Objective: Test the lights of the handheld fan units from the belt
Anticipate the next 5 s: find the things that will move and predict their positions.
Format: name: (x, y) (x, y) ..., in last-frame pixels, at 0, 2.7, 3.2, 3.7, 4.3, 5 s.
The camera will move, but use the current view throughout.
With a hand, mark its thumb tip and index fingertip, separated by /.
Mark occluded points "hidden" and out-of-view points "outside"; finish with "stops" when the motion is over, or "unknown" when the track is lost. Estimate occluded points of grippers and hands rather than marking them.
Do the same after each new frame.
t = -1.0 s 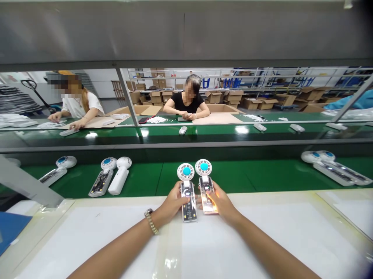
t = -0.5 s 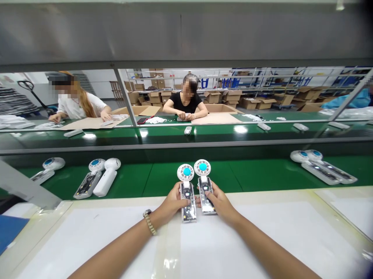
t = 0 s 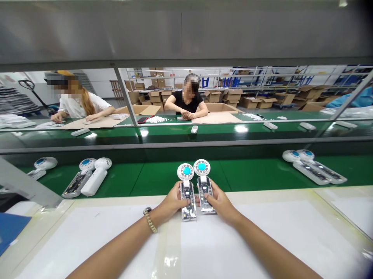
white handheld fan with blue center: (187, 193) (62, 175) stops
white handheld fan with blue center: (205, 188) (145, 172) stops
white handheld fan with blue center: (305, 167) (305, 167) (305, 167) (305, 167) (234, 181) (138, 199)
white handheld fan with blue center: (321, 167) (321, 167) (321, 167) (246, 168) (267, 176) (171, 193)
left hand: (194, 201)/(190, 185) (183, 209)/(191, 203) stops

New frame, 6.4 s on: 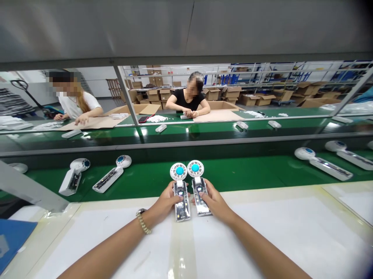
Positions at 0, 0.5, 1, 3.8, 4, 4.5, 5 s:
white handheld fan with blue center: (181, 193) (181, 193) (182, 194) (101, 173) stops
white handheld fan with blue center: (199, 188) (199, 189) (199, 189) (185, 165) stops
white handheld fan with blue center: (323, 164) (323, 164) (323, 164) (323, 164) (239, 168) (184, 186) (182, 184)
white handheld fan with blue center: (349, 156) (349, 156) (349, 156) (349, 156) (349, 156) (349, 156) (258, 155)
left hand: (186, 197)/(185, 184) (186, 198)/(185, 184) (187, 200)/(184, 185) (170, 185)/(171, 173) (180, 196)/(184, 186) (181, 185)/(186, 186) (185, 187)/(185, 186)
right hand: (199, 190)/(197, 181) (198, 190)/(197, 181) (198, 194)/(197, 181) (251, 266)/(224, 218) (244, 175)/(248, 168) (191, 206)/(192, 194) (264, 161)/(265, 164)

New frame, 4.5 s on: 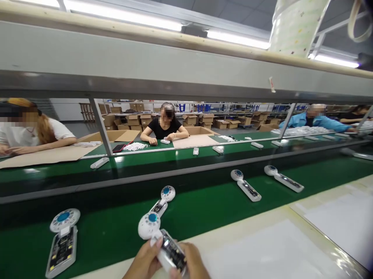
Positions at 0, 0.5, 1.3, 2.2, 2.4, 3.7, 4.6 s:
white handheld fan with blue center: (163, 244) (161, 242) (155, 252) (155, 251) (156, 253) (158, 248) (159, 249)
white handheld fan with blue center: (245, 186) (236, 189) (182, 241) (185, 237) stops
left hand: (161, 238)/(168, 236) (165, 240)/(166, 235) (163, 253)/(163, 237) (167, 254)/(164, 237) (168, 255)/(165, 239) (166, 255)/(165, 238) (167, 263)/(166, 238)
right hand: (174, 266)/(175, 246) (242, 189)/(245, 192) (190, 236)/(187, 230) (191, 236)/(188, 228) (191, 235)/(188, 228) (189, 236)/(188, 228) (188, 243)/(187, 227)

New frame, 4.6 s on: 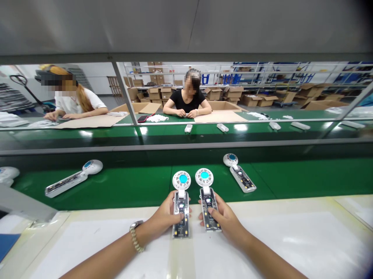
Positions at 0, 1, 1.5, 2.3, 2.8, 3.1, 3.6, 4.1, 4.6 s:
white handheld fan with blue center: (181, 205) (179, 202) (178, 201) (137, 169) (118, 168) stops
white handheld fan with blue center: (208, 200) (206, 199) (205, 198) (231, 178) (217, 174) stops
white handheld fan with blue center: (239, 173) (239, 173) (239, 173) (239, 173) (239, 173) (170, 175) (194, 196) (193, 207) (193, 206)
left hand: (187, 216)/(185, 197) (187, 216)/(185, 196) (186, 216)/(185, 196) (158, 179)/(151, 168) (179, 197)/(179, 186) (175, 195)/(174, 189) (185, 236)/(189, 215) (178, 204)/(181, 185) (179, 202)/(184, 185)
right hand: (207, 205)/(206, 192) (207, 206)/(207, 192) (208, 207)/(206, 192) (238, 171)/(240, 168) (193, 207)/(184, 201) (192, 206)/(184, 198) (193, 204)/(194, 184) (190, 212)/(186, 196) (189, 216)/(183, 199)

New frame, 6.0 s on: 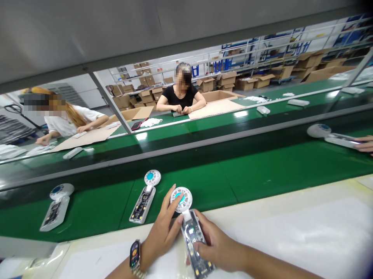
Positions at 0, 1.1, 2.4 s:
white handheld fan with blue center: (192, 231) (178, 189) (147, 194)
left hand: (180, 216)/(182, 195) (181, 216)/(189, 201) (187, 232)/(201, 221)
right hand: (192, 247)/(185, 219) (191, 235)/(188, 205) (199, 217)/(190, 219)

